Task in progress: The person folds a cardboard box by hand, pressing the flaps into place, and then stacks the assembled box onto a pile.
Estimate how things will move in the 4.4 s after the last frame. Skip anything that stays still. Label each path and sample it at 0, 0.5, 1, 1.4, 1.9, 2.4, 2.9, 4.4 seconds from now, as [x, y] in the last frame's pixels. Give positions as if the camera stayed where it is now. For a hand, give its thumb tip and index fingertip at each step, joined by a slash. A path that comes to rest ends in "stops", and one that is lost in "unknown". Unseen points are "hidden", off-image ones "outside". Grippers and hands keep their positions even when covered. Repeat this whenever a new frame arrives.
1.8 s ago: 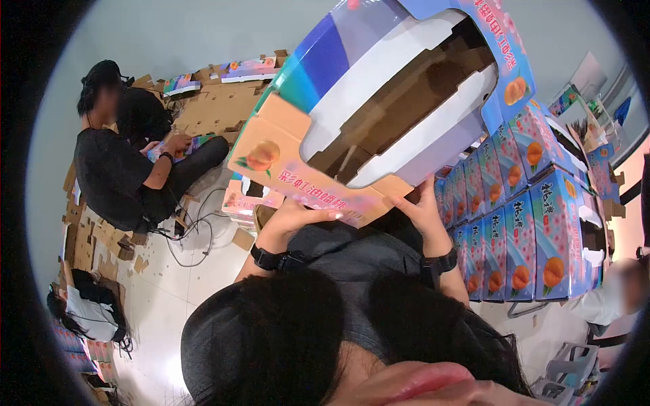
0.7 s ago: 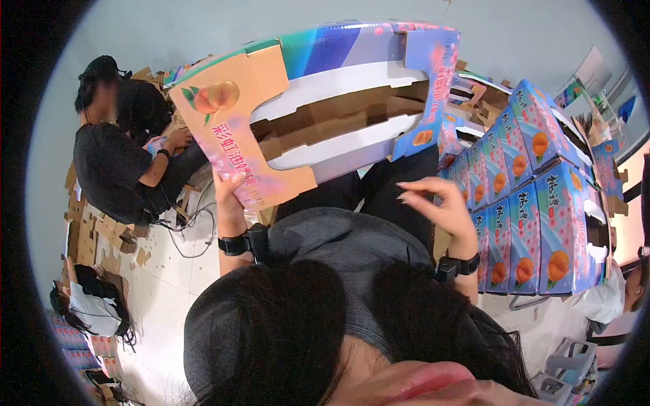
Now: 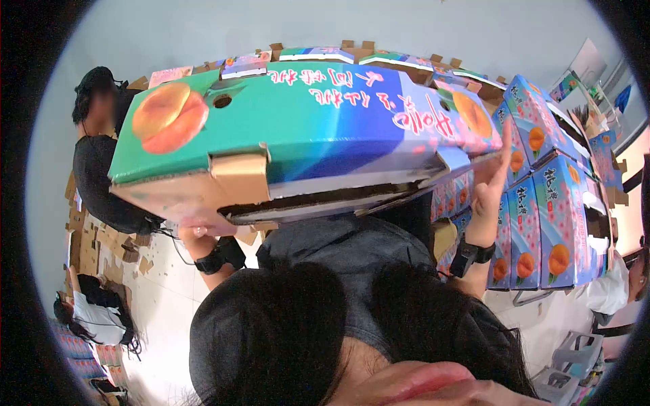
blue and pink peach gift box: [310, 142] [306, 174] [304, 188] [308, 150] [341, 118] [391, 107] [389, 115] [371, 134]
left hand: [201, 229]/[202, 212] [195, 224]/[198, 214] [187, 224]/[191, 212] [187, 221]/[196, 208] [182, 164]/[161, 131] [340, 199]/[341, 159] [346, 200]/[322, 146] [292, 180]/[298, 160]
right hand: [481, 186]/[509, 120] [461, 218]/[483, 132] [443, 221]/[469, 133] [465, 193]/[502, 117] [469, 186]/[490, 114] [461, 135]/[455, 125] [449, 141]/[437, 139] [363, 225]/[348, 176]

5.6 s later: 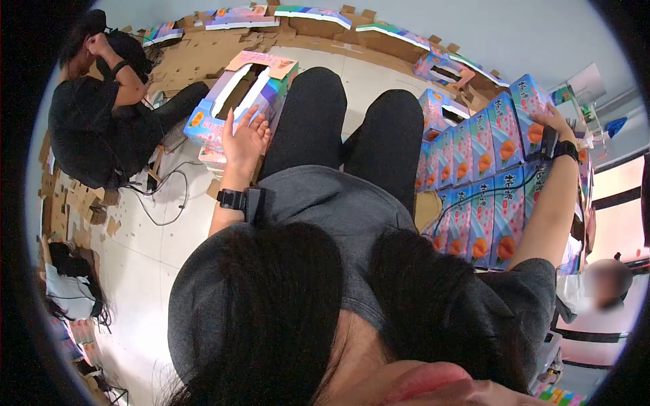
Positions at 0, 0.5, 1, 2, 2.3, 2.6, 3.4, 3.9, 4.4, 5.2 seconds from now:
blue and pink peach gift box: [242, 96] [242, 96] [242, 96] [242, 96] [249, 72] [271, 29] [376, 88] [367, 92] [388, 100] [389, 102]
left hand: [229, 111]/[257, 108] [229, 113]/[257, 109] [234, 110]/[248, 107] [252, 100]/[230, 115] [240, 76]/[228, 96] [256, 42]/[248, 69] [361, 131]/[350, 105] [289, 81]/[298, 87] [317, 123]/[323, 125] [335, 139]/[330, 127]
right hand: [535, 114]/[546, 103] [527, 117]/[541, 103] [374, 119]/[371, 86] [364, 132]/[368, 127] [364, 130]/[366, 121] [342, 125]/[326, 92] [390, 159]/[403, 134] [408, 159]/[419, 134] [463, 152]/[471, 122] [433, 168]/[463, 133]

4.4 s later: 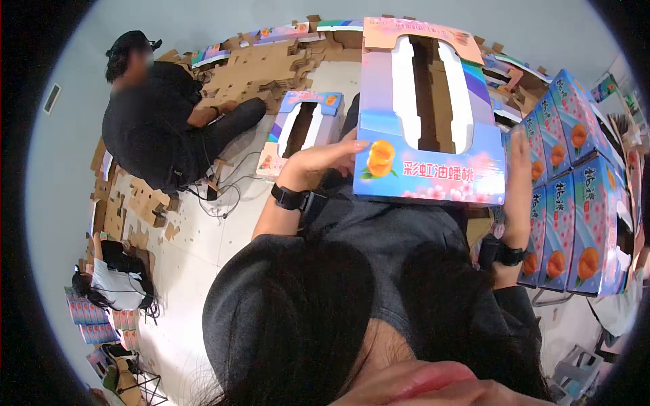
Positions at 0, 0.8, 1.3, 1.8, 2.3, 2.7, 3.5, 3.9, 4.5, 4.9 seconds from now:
blue and pink peach gift box: [429, 112] [429, 113] [440, 116] [470, 117] hidden hidden [602, 100] [606, 105] [608, 113] [603, 107]
left hand: [360, 140]/[369, 141] [378, 155]/[376, 142] [388, 138]/[398, 140] [393, 109]/[415, 121] [268, 91]/[297, 80] [191, 152]/[204, 138] [219, 141]/[232, 136] [244, 137]/[255, 135] [269, 134]/[280, 137] [302, 148]/[299, 147]
right hand: [509, 161]/[514, 128] [477, 180]/[506, 141] [476, 194]/[493, 167] [517, 184]/[510, 170] unknown

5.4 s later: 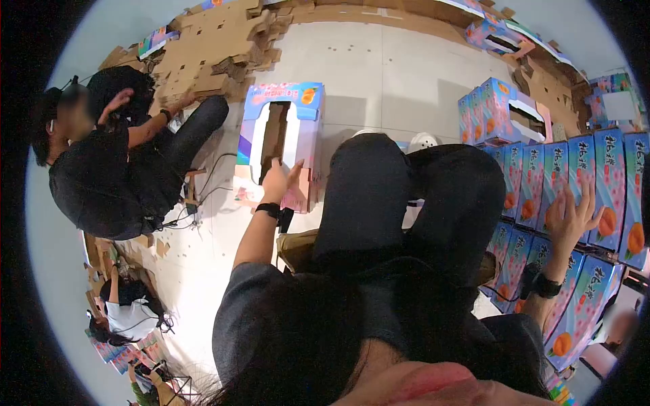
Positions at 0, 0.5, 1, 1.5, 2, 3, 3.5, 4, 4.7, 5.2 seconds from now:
blue and pink peach gift box: [279, 140] [266, 121] [281, 108] [335, 274] [417, 281] hidden hidden [614, 313] [609, 320] [604, 329]
left hand: [301, 164]/[276, 158] [263, 144]/[265, 156] [238, 205]/[241, 208] [295, 282]/[275, 284] [295, 305]/[266, 318] [257, 306]/[236, 302] [254, 292]/[246, 281] [265, 271]/[260, 267] [268, 259]/[262, 257] [297, 245]/[293, 234]
right hand: [564, 197]/[567, 175] [548, 215]/[552, 206] [571, 268]/[583, 263] [508, 301]/[498, 309] [499, 296]/[466, 310] unknown

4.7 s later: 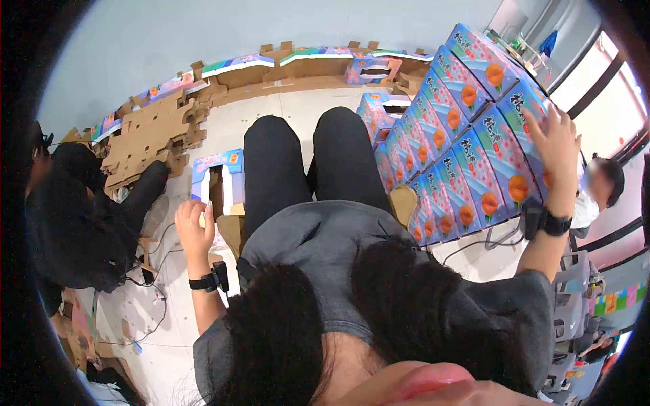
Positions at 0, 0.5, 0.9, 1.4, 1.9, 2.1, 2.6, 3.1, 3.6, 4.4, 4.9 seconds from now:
blue and pink peach gift box: [385, 110] [385, 110] [385, 110] [385, 110] [394, 105] [386, 98] [330, 61] [310, 42] [333, 54] [506, 9] [504, 37]
left hand: [208, 205]/[204, 209] [232, 216]/[229, 213] [226, 219]/[228, 228] [246, 200]/[241, 203] [248, 197]/[243, 201] [248, 196]/[244, 199] [242, 186]/[239, 186] [229, 178]/[219, 159] [291, 160]/[228, 128] [258, 160]/[244, 150] [261, 163]/[250, 155]
right hand: [525, 114]/[554, 108] [373, 142]/[374, 124] [379, 141]/[385, 136] [367, 126]/[372, 118] [373, 122]/[382, 107] [366, 114]/[373, 100] [330, 74]/[343, 61] [303, 97]/[303, 62] [311, 145]/[299, 123] [515, 10]/outside [512, 38]/[506, 18]

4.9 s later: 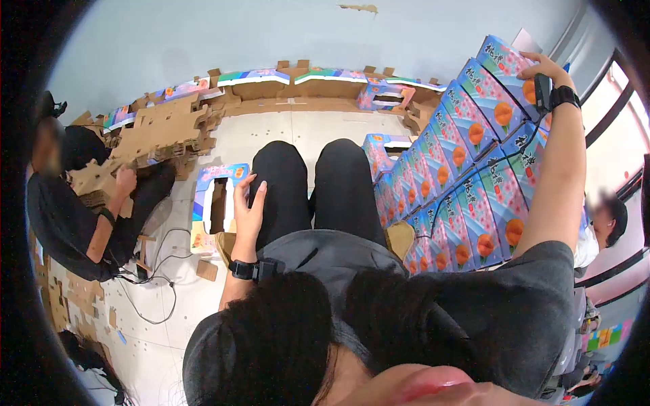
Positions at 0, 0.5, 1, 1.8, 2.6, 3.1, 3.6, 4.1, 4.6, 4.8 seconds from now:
left hand: [262, 186]/[253, 177] [265, 187]/[255, 177] [265, 187]/[255, 177] [259, 189]/[247, 177] [274, 182]/[248, 163] [272, 178]/[243, 168] [221, 150]/[223, 159] [249, 227]/[236, 205] [249, 209]/[224, 193] [248, 204]/[220, 198]
right hand: [524, 76]/[520, 54] [520, 71]/[517, 53] [513, 73]/[516, 53] [384, 123]/[389, 120] [368, 188]/[370, 185] [355, 202]/[358, 200] [348, 226]/[352, 226] [349, 237]/[351, 238] [352, 246]/[353, 248] [355, 246]/[355, 247]

